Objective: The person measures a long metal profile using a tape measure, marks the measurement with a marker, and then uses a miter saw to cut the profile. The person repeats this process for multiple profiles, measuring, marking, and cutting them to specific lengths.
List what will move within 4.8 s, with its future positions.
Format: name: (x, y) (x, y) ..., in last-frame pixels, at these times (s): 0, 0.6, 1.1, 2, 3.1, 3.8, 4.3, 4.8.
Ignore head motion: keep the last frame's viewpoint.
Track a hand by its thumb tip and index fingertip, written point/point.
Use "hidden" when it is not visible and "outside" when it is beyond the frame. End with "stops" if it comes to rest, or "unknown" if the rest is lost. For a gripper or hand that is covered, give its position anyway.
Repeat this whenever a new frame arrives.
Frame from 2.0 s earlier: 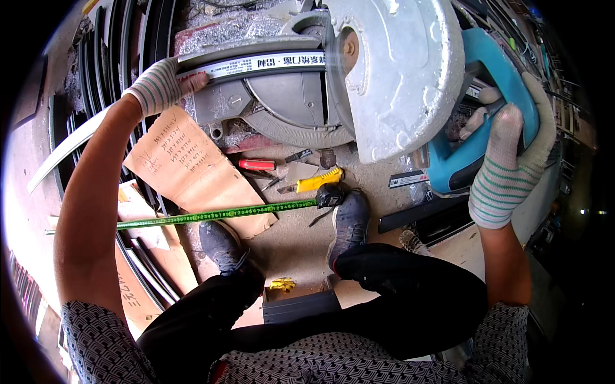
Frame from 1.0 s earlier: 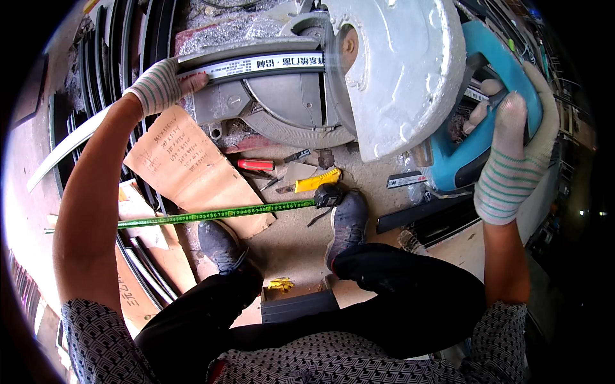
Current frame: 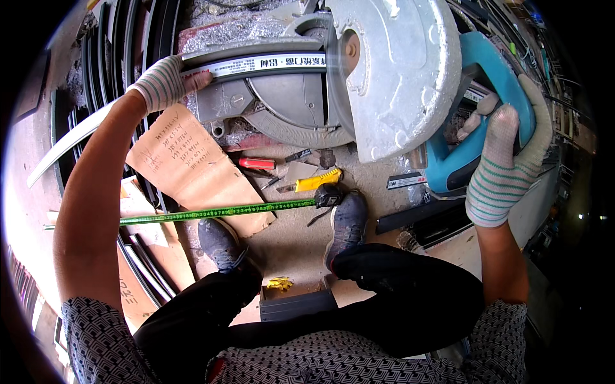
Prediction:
miter saw head with teal handle: (421, 84) (417, 84) (417, 84) (408, 84) (437, 34) outside outside outside
pair of gray metal profiles with printed white film: (170, 81) (169, 81) (169, 81) (170, 81) (170, 79) (143, 125) (149, 186) (142, 207)
left hand: (215, 78)/(202, 76) (214, 79)/(203, 75) (215, 80)/(204, 74) (216, 78)/(203, 76) (213, 76)/(205, 71) (159, 145)/(144, 119) (157, 217)/(136, 179) (201, 241)/(183, 211)
right hand: (504, 110)/(522, 78) (504, 112)/(519, 80) (502, 110)/(520, 83) (484, 127)/(508, 97) unknown

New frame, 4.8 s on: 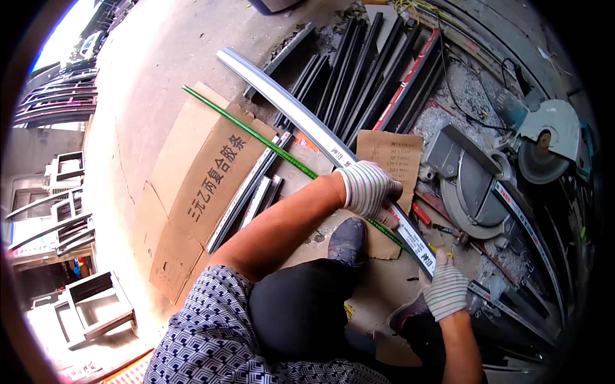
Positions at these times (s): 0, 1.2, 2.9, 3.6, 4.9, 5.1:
pair of gray metal profiles with printed white film: (351, 165) (329, 195) (280, 179) (277, 175) (289, 186) (287, 188)
black tape measure with green blade: (440, 263) (440, 263) (428, 274) stops
left hand: (393, 218)/(389, 193) (302, 134)/(307, 140) (268, 158)/(280, 164) (263, 156)/(280, 159) (254, 152)/(276, 157) (241, 149)/(267, 155)
right hand: (423, 272)/(438, 253) (427, 273)/(441, 261) (421, 280)/(429, 263) (421, 287)/(429, 267) (422, 283)/(429, 266) (422, 281)/(429, 263)

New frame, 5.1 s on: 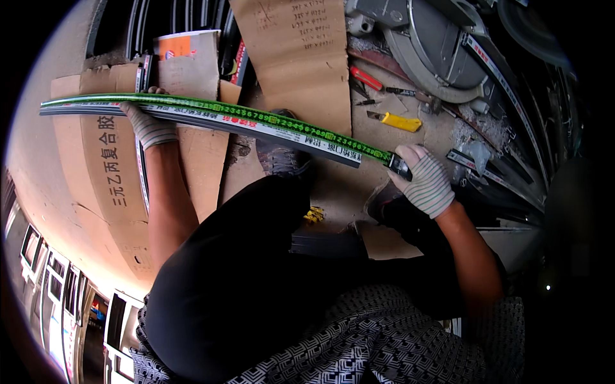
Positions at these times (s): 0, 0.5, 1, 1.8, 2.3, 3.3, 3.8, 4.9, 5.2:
left hand: (115, 108)/(146, 93) (111, 100)/(142, 90) (112, 98)/(139, 90) (106, 93)/(128, 90) (106, 90)/(128, 87) stops
right hand: (394, 173)/(399, 150) (393, 173)/(397, 151) (392, 171)/(397, 151) (400, 173)/(404, 149) (404, 174)/(407, 148) (408, 169)/(409, 144) (408, 169)/(409, 144) (404, 172)/(407, 146) (404, 173)/(406, 147)

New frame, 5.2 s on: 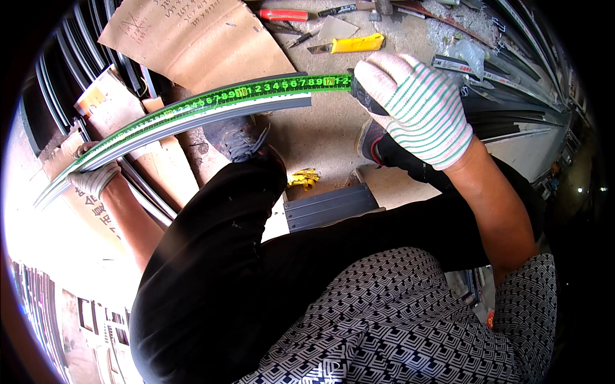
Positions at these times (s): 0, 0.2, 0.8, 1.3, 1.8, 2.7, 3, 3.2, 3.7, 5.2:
pair of gray metal profiles with printed white film: (141, 134) (141, 135) (146, 145) (147, 141) (147, 136) (148, 135) (151, 138) (141, 141) (156, 138) (144, 116)
black tape measure with green blade: (366, 92) (366, 91) (367, 73) (367, 80) (349, 71) (368, 66) stops
left hand: (67, 176)/(78, 156) (68, 171)/(78, 157) (77, 177)/(93, 147) (76, 179)/(93, 151) (76, 181)/(90, 160) (77, 172)/(92, 150) (77, 174)/(94, 147) (79, 174)/(93, 149) (83, 168)/(98, 148) (119, 120)/(140, 100)
right hand: (375, 101)/(359, 67) (374, 93)/(358, 62) (364, 79)/(358, 53) (364, 86)/(363, 68) (335, 77)/(339, 69) (407, 19)/(407, 23) (407, 16)/(404, 17) (409, 17)/(400, 17) (400, 19)/(400, 25) (269, 66)/(247, 40)

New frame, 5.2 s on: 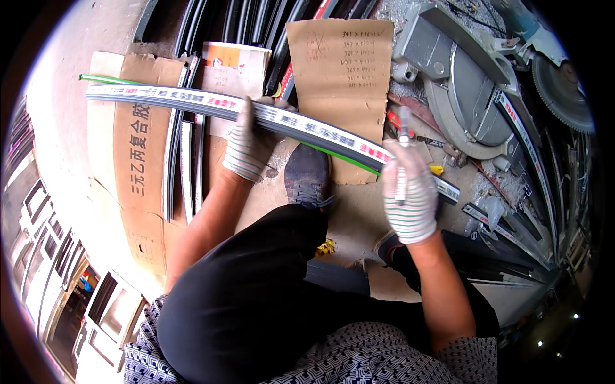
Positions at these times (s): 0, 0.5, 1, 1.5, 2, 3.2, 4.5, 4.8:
pair of gray metal profiles with printed white film: (279, 120) (288, 123) (295, 115) (299, 117) (296, 111) (296, 110) (309, 103) (306, 112)
white marker pen: (403, 154) (393, 149) (420, 145) (420, 140) (423, 135) (422, 139) (433, 117) (403, 103)
left hand: (245, 98)/(271, 100) (290, 125)/(306, 107) (290, 114)/(301, 106) (290, 115)/(301, 113) (297, 125)/(303, 118) (272, 92)/(294, 97) (277, 90)/(295, 93) (297, 105)/(315, 108)
right hand: (388, 165)/(394, 143) (375, 171)/(381, 140) (402, 168)/(408, 137) (407, 153)/(409, 131) (413, 138)/(411, 122) (409, 136)/(411, 125) (410, 140)/(419, 99) (390, 94)/(377, 86)

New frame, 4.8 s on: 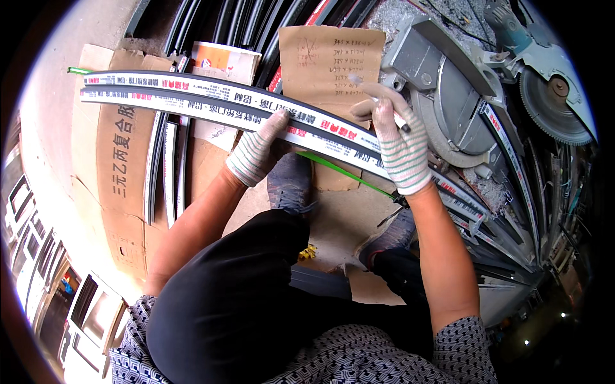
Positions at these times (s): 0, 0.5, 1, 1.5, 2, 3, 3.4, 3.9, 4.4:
pair of gray metal profiles with printed white film: (291, 118) (285, 129) (290, 130) (295, 120) (296, 123) (301, 120) stops
white marker pen: (389, 112) (356, 113) (378, 105) (395, 155) (386, 149) (405, 168) (402, 165) (398, 163) (396, 161)
left hand: (283, 111)/(300, 114) (303, 132)/(313, 136) (303, 132)/(315, 134) (288, 112)/(302, 110) (286, 111)/(301, 108) (282, 107)/(294, 105) stops
right hand: (377, 104)/(364, 95) (358, 91)/(343, 115) (380, 92)/(370, 103) (378, 148)/(379, 133) (368, 143)/(373, 130) (393, 159)/(397, 150) (387, 155)/(390, 145) (383, 153)/(388, 143) (380, 152)/(385, 142)

